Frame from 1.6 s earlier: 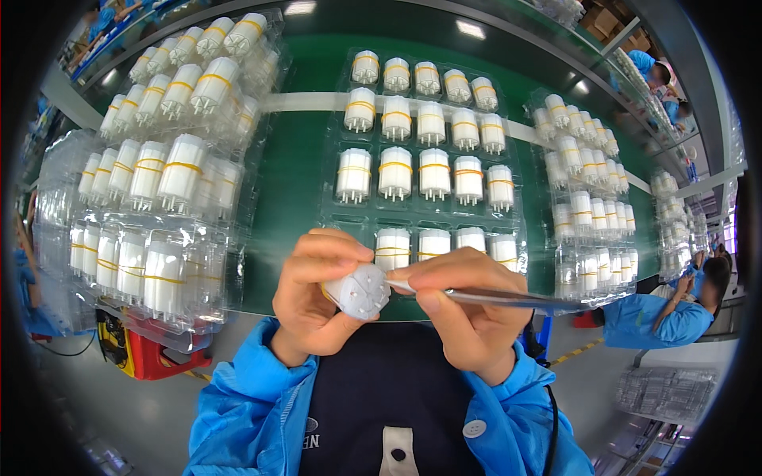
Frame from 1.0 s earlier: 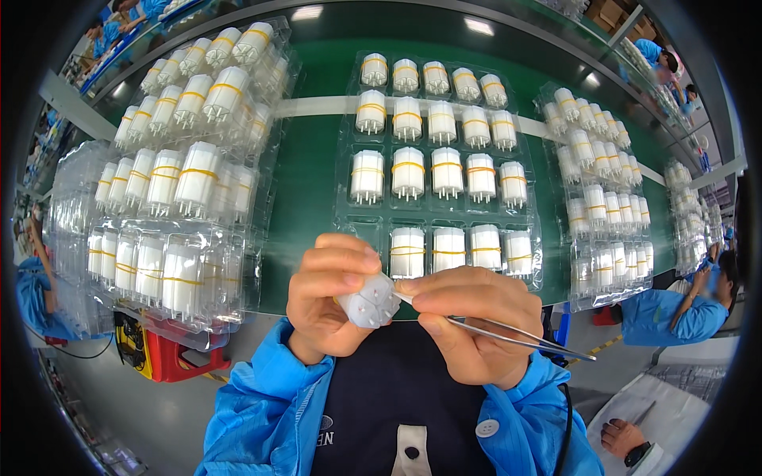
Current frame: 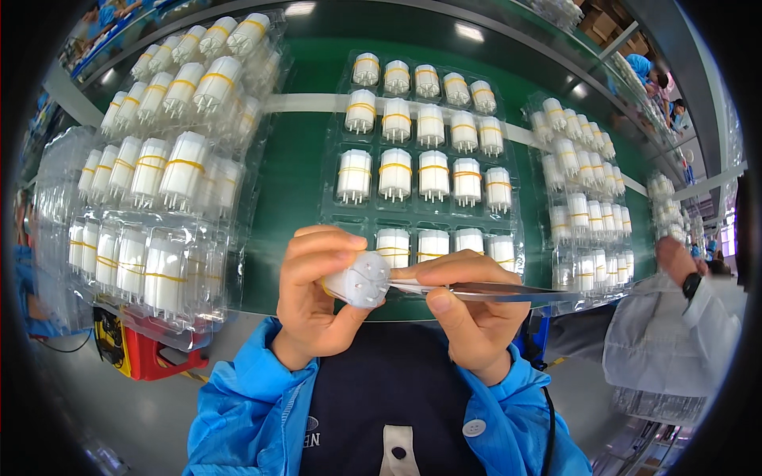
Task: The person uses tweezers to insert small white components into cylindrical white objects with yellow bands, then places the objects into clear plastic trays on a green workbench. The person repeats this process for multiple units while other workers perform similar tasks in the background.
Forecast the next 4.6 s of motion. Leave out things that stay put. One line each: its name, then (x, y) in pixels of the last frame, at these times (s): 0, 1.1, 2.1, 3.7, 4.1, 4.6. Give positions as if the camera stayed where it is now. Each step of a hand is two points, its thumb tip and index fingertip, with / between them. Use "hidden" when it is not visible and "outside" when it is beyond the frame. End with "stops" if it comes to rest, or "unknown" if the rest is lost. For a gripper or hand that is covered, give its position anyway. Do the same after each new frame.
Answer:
white cylinder with yellow band: (356, 280) (360, 281) (359, 282) (348, 266) (352, 275) (356, 278)
metal tweezers with white tips: (479, 292) (484, 276) (477, 270) (470, 275) (468, 282) (468, 282)
left hand: (378, 291)/(347, 256) (379, 290)/(355, 258) (378, 292)/(352, 257) (376, 281)/(329, 245) (374, 276)/(332, 261) (374, 274)/(335, 269)
right hand: (425, 295)/(422, 272) (430, 277)/(422, 261) (437, 276)/(426, 260) (423, 282)/(415, 257) (417, 283)/(409, 260) (417, 284)/(408, 262)

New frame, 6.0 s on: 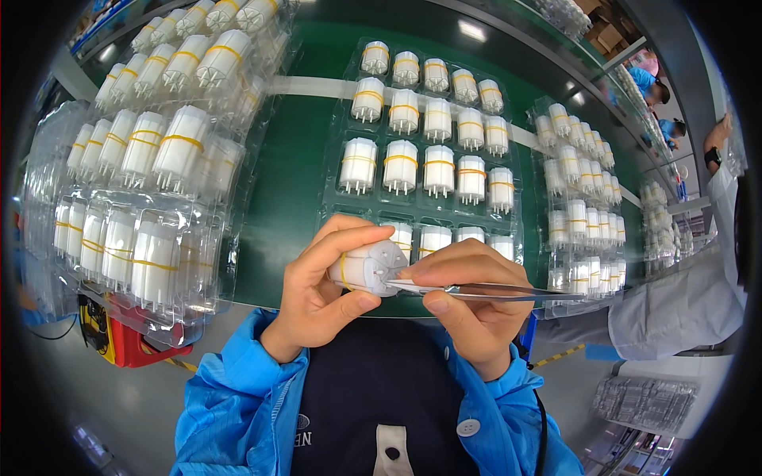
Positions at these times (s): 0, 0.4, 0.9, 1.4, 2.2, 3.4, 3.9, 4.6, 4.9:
white cylinder with yellow band: (368, 268) (368, 265) (365, 267) (363, 268) (362, 271) (371, 292) (369, 295) (367, 295) (361, 291)
metal tweezers with white tips: (482, 292) (483, 285) (480, 278) (477, 270) (476, 271) (480, 290) (478, 286) (475, 282) (476, 288)
left hand: (384, 303)/(387, 229) (380, 301)/(387, 229) (374, 289)/(392, 232) (372, 288)/(388, 236) (378, 295)/(392, 238) (362, 295)/(403, 268) (356, 298)/(401, 273) (362, 302)/(397, 272) (373, 311)/(397, 267)
right hand: (419, 299)/(420, 273) (418, 293)/(417, 267) (420, 288)/(419, 265) (417, 283)/(416, 263) (421, 284)/(420, 264) (424, 307)/(420, 281) (419, 302)/(413, 280) (418, 293)/(412, 278) (409, 292)/(405, 279)

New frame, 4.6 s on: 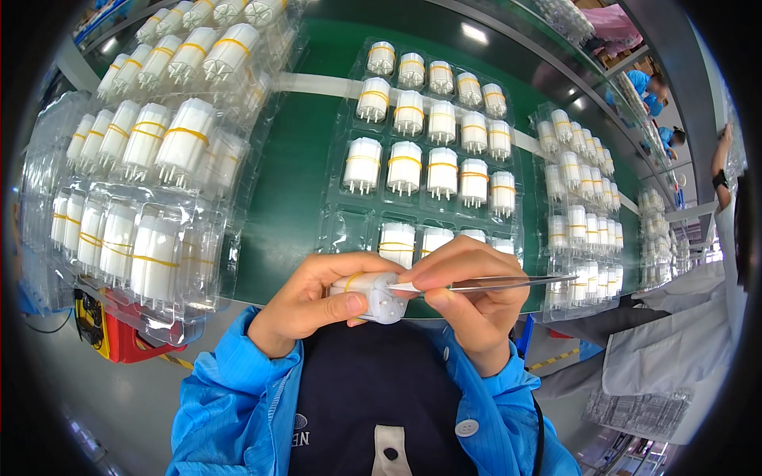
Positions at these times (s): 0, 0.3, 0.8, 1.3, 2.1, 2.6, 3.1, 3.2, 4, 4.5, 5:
white cylinder with yellow band: (370, 295) (366, 291) (369, 279) (401, 287) (367, 242) (377, 227) stops
white cylinder with yellow band: (398, 243) (398, 243) (398, 243) (398, 243) (398, 243) (410, 255) (417, 267) (413, 269) stops
metal tweezers with white tips: (480, 284) (481, 290) (580, 258) (482, 299) (527, 261) (513, 264) (505, 297) (496, 296) (497, 298) (492, 297) (496, 290)
left hand: (366, 303)/(400, 273) (377, 311)/(401, 268) (359, 299)/(389, 244) (379, 306)/(392, 244) (367, 254)/(349, 217) (397, 278)/(402, 237) (410, 292)/(413, 241) (406, 291)/(408, 242) (413, 283)/(411, 241) (414, 286)/(411, 240) (411, 293)/(413, 241)
right hand: (423, 295)/(418, 279) (413, 293)/(411, 280) (587, 273)/(581, 224) (449, 309)/(459, 250) (519, 261)/(515, 224) (490, 257)/(495, 227) (455, 301)/(463, 265) (442, 300)/(449, 267) (445, 297)/(449, 273) (446, 296)/(446, 275) (452, 293)/(450, 275)

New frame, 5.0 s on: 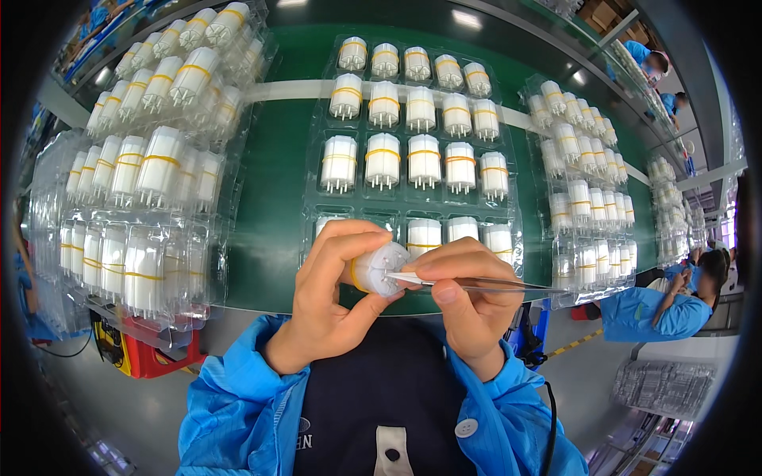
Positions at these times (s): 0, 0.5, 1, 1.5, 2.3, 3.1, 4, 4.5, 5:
white cylinder with yellow band: (380, 268) (381, 266) (384, 265) (387, 265) (322, 318) (267, 326) (128, 388) (143, 379) (156, 345)
metal tweezers with white tips: (476, 283) (476, 281) (476, 278) (478, 277) (456, 265) (454, 284) (455, 275) (311, 23) (298, 46)
stack of clear trays filled with white cylinders: (157, 164) (157, 164) (157, 164) (157, 164) (157, 164) (157, 164) (141, 181) (146, 168) (155, 160)
left hand: (394, 290)/(384, 236) (394, 289)/(385, 235) (393, 287)/(387, 234) (395, 286)/(390, 236) (352, 309)/(319, 255) (286, 315)/(189, 279) (117, 381)/(110, 350) (135, 372)/(127, 343) (143, 337)/(145, 299)
right hand: (427, 289)/(423, 269) (432, 284)/(425, 265) (432, 281)/(426, 262) (432, 279)/(427, 263) (427, 270)/(422, 254) (411, 299)/(411, 280) (470, 231)/(442, 242) (286, 25)/(281, 18) (282, 46)/(277, 56)

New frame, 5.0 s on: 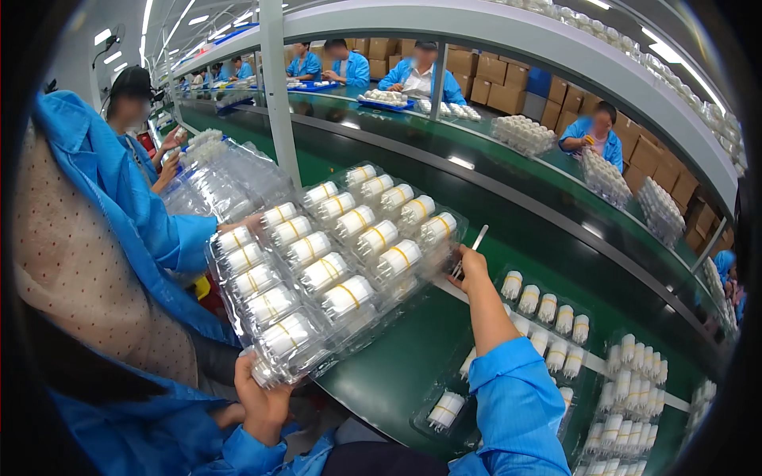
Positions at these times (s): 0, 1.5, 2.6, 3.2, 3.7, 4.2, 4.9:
white cylinder with yellow band: (262, 369) (375, 222) (214, 346) (111, 414) (108, 443) (130, 449) hidden
metal tweezers with white tips: (470, 251) (520, 253) (541, 260) (424, 259) (399, 288) (394, 294) (402, 299)
stack of clear trays filled with white cylinders: (337, 262) (431, 195) (482, 225) stops
left hand: (247, 353)/(268, 336) (372, 201)/(378, 205) (232, 353)/(226, 329) (115, 411)/(103, 401) (114, 438)/(97, 430) (136, 438)/(116, 435) unknown
right hand: (461, 245)/(454, 250) (506, 253)/(499, 253) (531, 259)/(525, 260) (408, 254)/(401, 258) (390, 285)/(381, 291) (387, 289)/(376, 295) (390, 290)/(377, 296)

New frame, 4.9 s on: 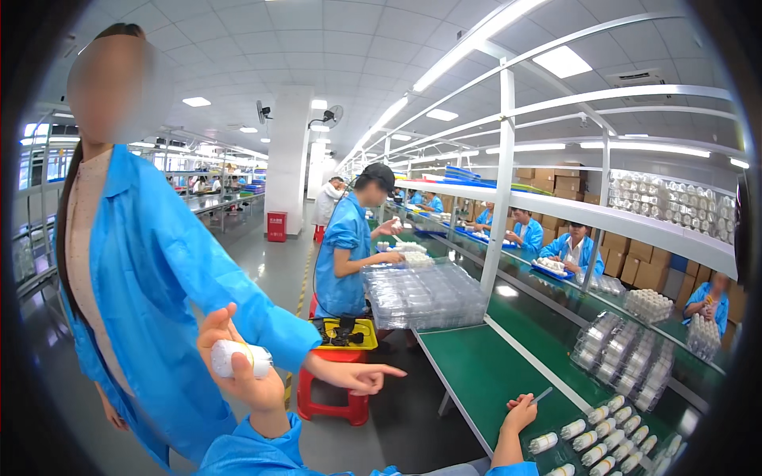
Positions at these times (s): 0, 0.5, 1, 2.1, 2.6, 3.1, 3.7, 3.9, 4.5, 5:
white cylinder with yellow band: (240, 361) (463, 408) (514, 458) (541, 457) (556, 456) (553, 463) stops
metal tweezers with white tips: (536, 400) outside hidden hidden outside (596, 465) (591, 466) stops
left hand: (234, 349)/(231, 327) (477, 401)/(475, 396) (522, 468)/(522, 460) (532, 359)/(561, 334) (550, 475)/(570, 447) outside/(570, 451) (540, 475)/(570, 449) stops
right hand: (531, 391)/(519, 395) outside/(542, 475) unknown

